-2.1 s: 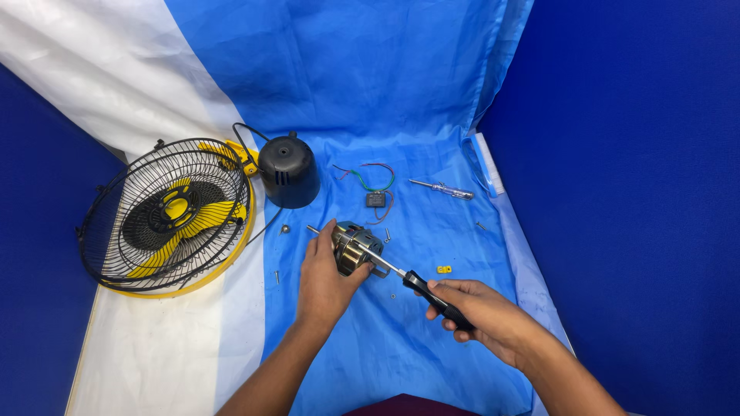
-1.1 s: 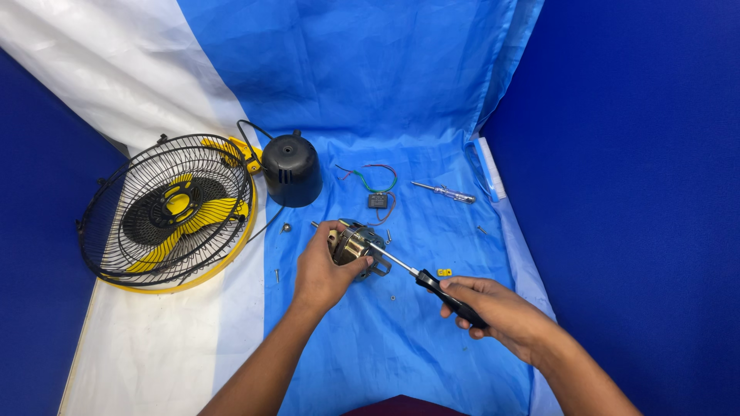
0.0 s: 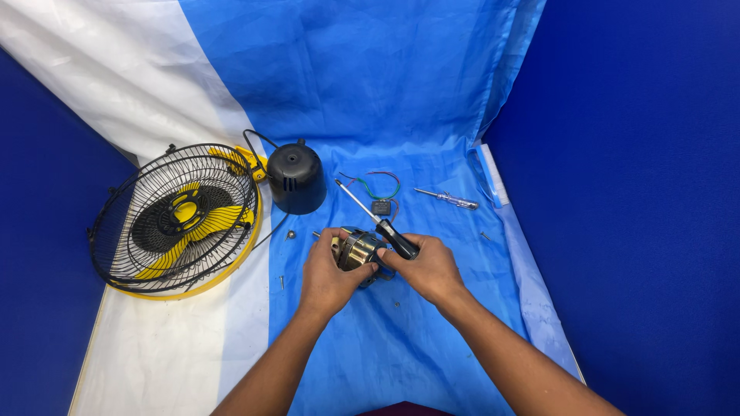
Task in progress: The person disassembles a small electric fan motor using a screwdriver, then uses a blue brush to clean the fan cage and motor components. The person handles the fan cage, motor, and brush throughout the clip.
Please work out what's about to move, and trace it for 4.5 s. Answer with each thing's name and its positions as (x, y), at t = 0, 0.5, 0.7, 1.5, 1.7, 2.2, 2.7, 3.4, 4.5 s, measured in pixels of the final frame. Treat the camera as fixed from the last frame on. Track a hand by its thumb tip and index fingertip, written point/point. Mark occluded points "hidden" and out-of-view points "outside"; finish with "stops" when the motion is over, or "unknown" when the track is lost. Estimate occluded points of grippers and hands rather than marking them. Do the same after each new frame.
black-handled screwdriver: (384, 228) (358, 228) (353, 228) (418, 239) (407, 222) stops
motor stator with copper windings: (358, 251) (351, 252) (349, 251) (358, 254) (353, 248) (350, 240) (379, 246) (362, 264) (335, 246)
brass motor front cover: (346, 250) (337, 252) (335, 252) (343, 255) (340, 256) (345, 256) (377, 265) (369, 284) (395, 243)
brass motor rear cover with bracket: (372, 253) (372, 253) (372, 254) (372, 254) (366, 241) (353, 228) (379, 233) (354, 246) (323, 229)
motor rotor with steel shaft: (318, 236) (314, 235) (314, 236) (307, 250) (321, 257) (355, 274) (388, 290) (388, 308) (354, 267)
long steel bolt: hidden hidden hidden (411, 286) (400, 305) stops
left hand: (376, 268)/(346, 238) (370, 267)/(342, 239) (370, 269)/(342, 240) (382, 278)/(337, 236) (373, 287)/(330, 226) (351, 265)/(330, 248) (387, 280)/(366, 261) (350, 230)/(361, 246) (321, 219)/(328, 226)
right hand: (382, 254)/(387, 254) (363, 250)/(367, 243) (359, 246)/(363, 244) (412, 264)/(431, 244) (419, 267)/(424, 241) (377, 257)/(386, 232) (383, 232)/(371, 254) (348, 269)/(355, 282) (380, 234)/(409, 227)

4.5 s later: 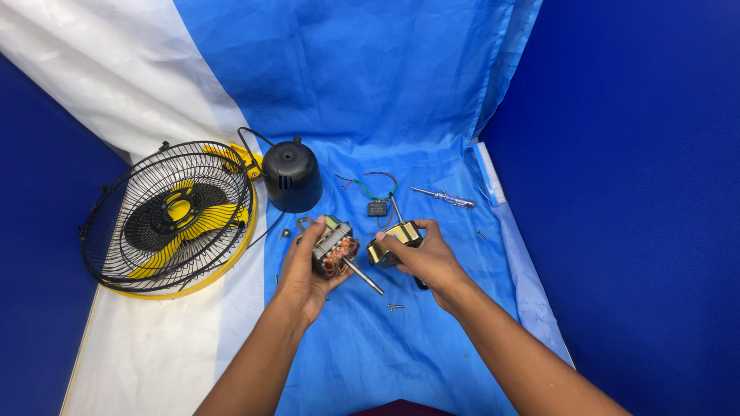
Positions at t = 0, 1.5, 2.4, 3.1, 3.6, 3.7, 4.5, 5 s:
motor stator with copper windings: (334, 247) (392, 258) (389, 231) (371, 219) (384, 177) (389, 169) (423, 160) (411, 174)
brass motor rear cover with bracket: (321, 230) (340, 237) (338, 282) stops
motor rotor with steel shaft: (353, 268) (401, 272) hidden (381, 232) (396, 195) (397, 190) (416, 132) (400, 150)
left hand: (319, 220)/(326, 227) (353, 227)/(341, 239) (397, 219)/(388, 217) (370, 188)/(373, 205) (350, 152)/(383, 158) (357, 137)/(388, 141) (396, 102)/(419, 108) (437, 178)/(413, 130)
right hand: (379, 235)/(408, 228) (408, 278)/(409, 304) (394, 251)/(395, 264) (390, 241)/(376, 262) (401, 203)/(380, 213) (404, 196)/(387, 207) (424, 178)/(410, 191) (418, 194)/(401, 207)

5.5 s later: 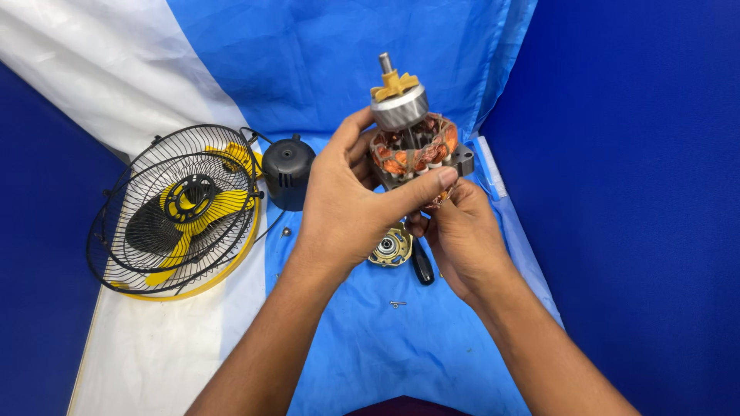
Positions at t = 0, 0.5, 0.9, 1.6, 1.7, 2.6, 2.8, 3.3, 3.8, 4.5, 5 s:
motor stator with copper windings: (419, 158) (402, 129) (405, 131) (391, 128) (390, 126) (405, 160) (404, 153) (383, 125) (387, 128) (383, 127) (371, 123)
motor rotor with steel shaft: (399, 107) (389, 100) (392, 102) (371, 99) (370, 96) (361, 114) (364, 113) (363, 110) (363, 106) (360, 108) (387, 153)
left hand: (450, 175)/(399, 99) (422, 136)/(384, 80) (426, 140)/(391, 79) (407, 124)/(383, 81) (406, 122)/(382, 79) (367, 110)/(390, 122) (409, 143)/(400, 129) (391, 124)/(386, 106) (394, 123)/(388, 105) (387, 120)/(388, 113) (359, 106)/(377, 110)
right hand: (422, 177)/(406, 186) (424, 168)/(406, 191) (420, 171)/(400, 191) (425, 165)/(405, 196) (425, 163)/(405, 197) (416, 173)/(400, 192) (421, 165)/(407, 194) (421, 169)/(386, 181) (422, 166)/(397, 194) (418, 164)/(381, 176) (412, 162)/(373, 176)

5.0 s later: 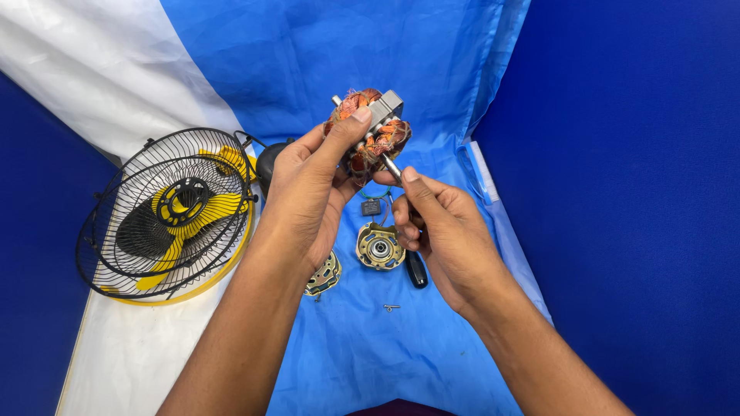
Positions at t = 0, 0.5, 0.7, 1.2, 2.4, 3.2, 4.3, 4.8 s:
motor stator with copper windings: (368, 131) (360, 136) (358, 136) (354, 139) (380, 133) (383, 133) (377, 128) (406, 145)
motor rotor with steel shaft: (384, 159) (378, 160) (373, 159) (368, 160) (364, 107) (364, 102) (358, 99) (385, 101)
left hand: (356, 114)/(374, 118) (345, 114)/(357, 119) (341, 115)/(355, 115) (338, 115)/(353, 115) (386, 129)/(362, 89) (386, 127)/(376, 94) (379, 123)/(367, 91) (425, 164)/(394, 92)
right hand: (409, 169)/(371, 182) (407, 177)/(370, 189) (403, 180)/(369, 193) (404, 186)/(369, 199) (409, 183)/(384, 199) (405, 176)/(395, 208) (407, 176)/(372, 194) (419, 172)/(404, 198)

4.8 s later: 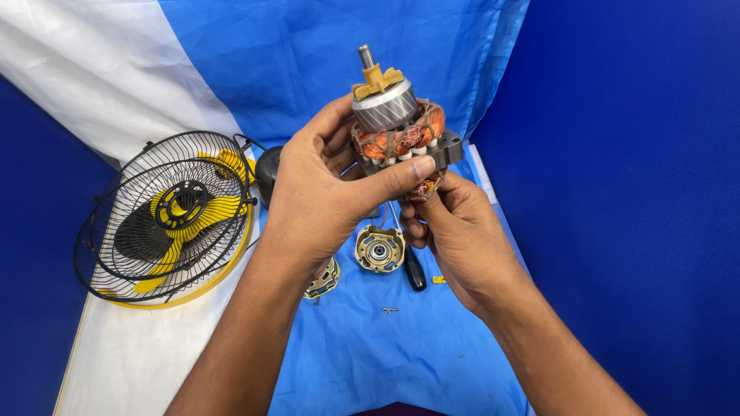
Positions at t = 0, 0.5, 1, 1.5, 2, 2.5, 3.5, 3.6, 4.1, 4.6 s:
motor stator with copper windings: (405, 148) (412, 146) (385, 119) (396, 124) (370, 154) (393, 213) (399, 256) (394, 262) (385, 248) (384, 237)
motor rotor with steel shaft: (384, 104) (394, 92) (372, 94) (384, 103) (356, 146) (369, 188) (305, 177) (336, 202) (351, 257) (356, 253)
left hand: (423, 167)/(393, 95) (427, 183)/(386, 68) (399, 154)/(349, 45) (411, 168)/(360, 44) (365, 142)/(369, 130) (382, 196)/(386, 193) (329, 178)/(327, 188) (356, 206)/(349, 219) (350, 260)/(349, 264) (336, 262)/(338, 253)
right hand: (418, 175)/(402, 201) (428, 174)/(410, 205) (416, 181)/(393, 189) (417, 185)/(399, 210) (401, 199)/(378, 216) (402, 231)/(399, 259) (404, 242)/(387, 263) (391, 253)/(379, 267) (375, 263)/(386, 263) (385, 255)/(391, 232)

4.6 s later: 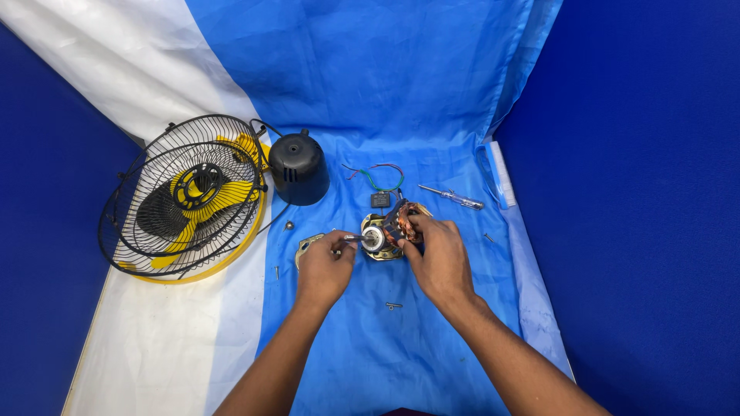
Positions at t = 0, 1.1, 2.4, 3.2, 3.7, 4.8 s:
motor stator with copper windings: (404, 225) (469, 201) stops
blue scrub brush with white bristles: (499, 173) (499, 173) (500, 172) (467, 174) (412, 269) (422, 276)
left hand: (351, 247)/(354, 238) (334, 287)/(311, 242) (329, 286)/(303, 252) (332, 278)/(307, 246) (413, 265)/(405, 236) (350, 322)/(350, 302)
right hand: (402, 243)/(409, 220) (403, 298)/(395, 282) (493, 207)/(497, 182) (493, 191)/(501, 180) (426, 236)/(418, 228) (411, 272)/(411, 286)

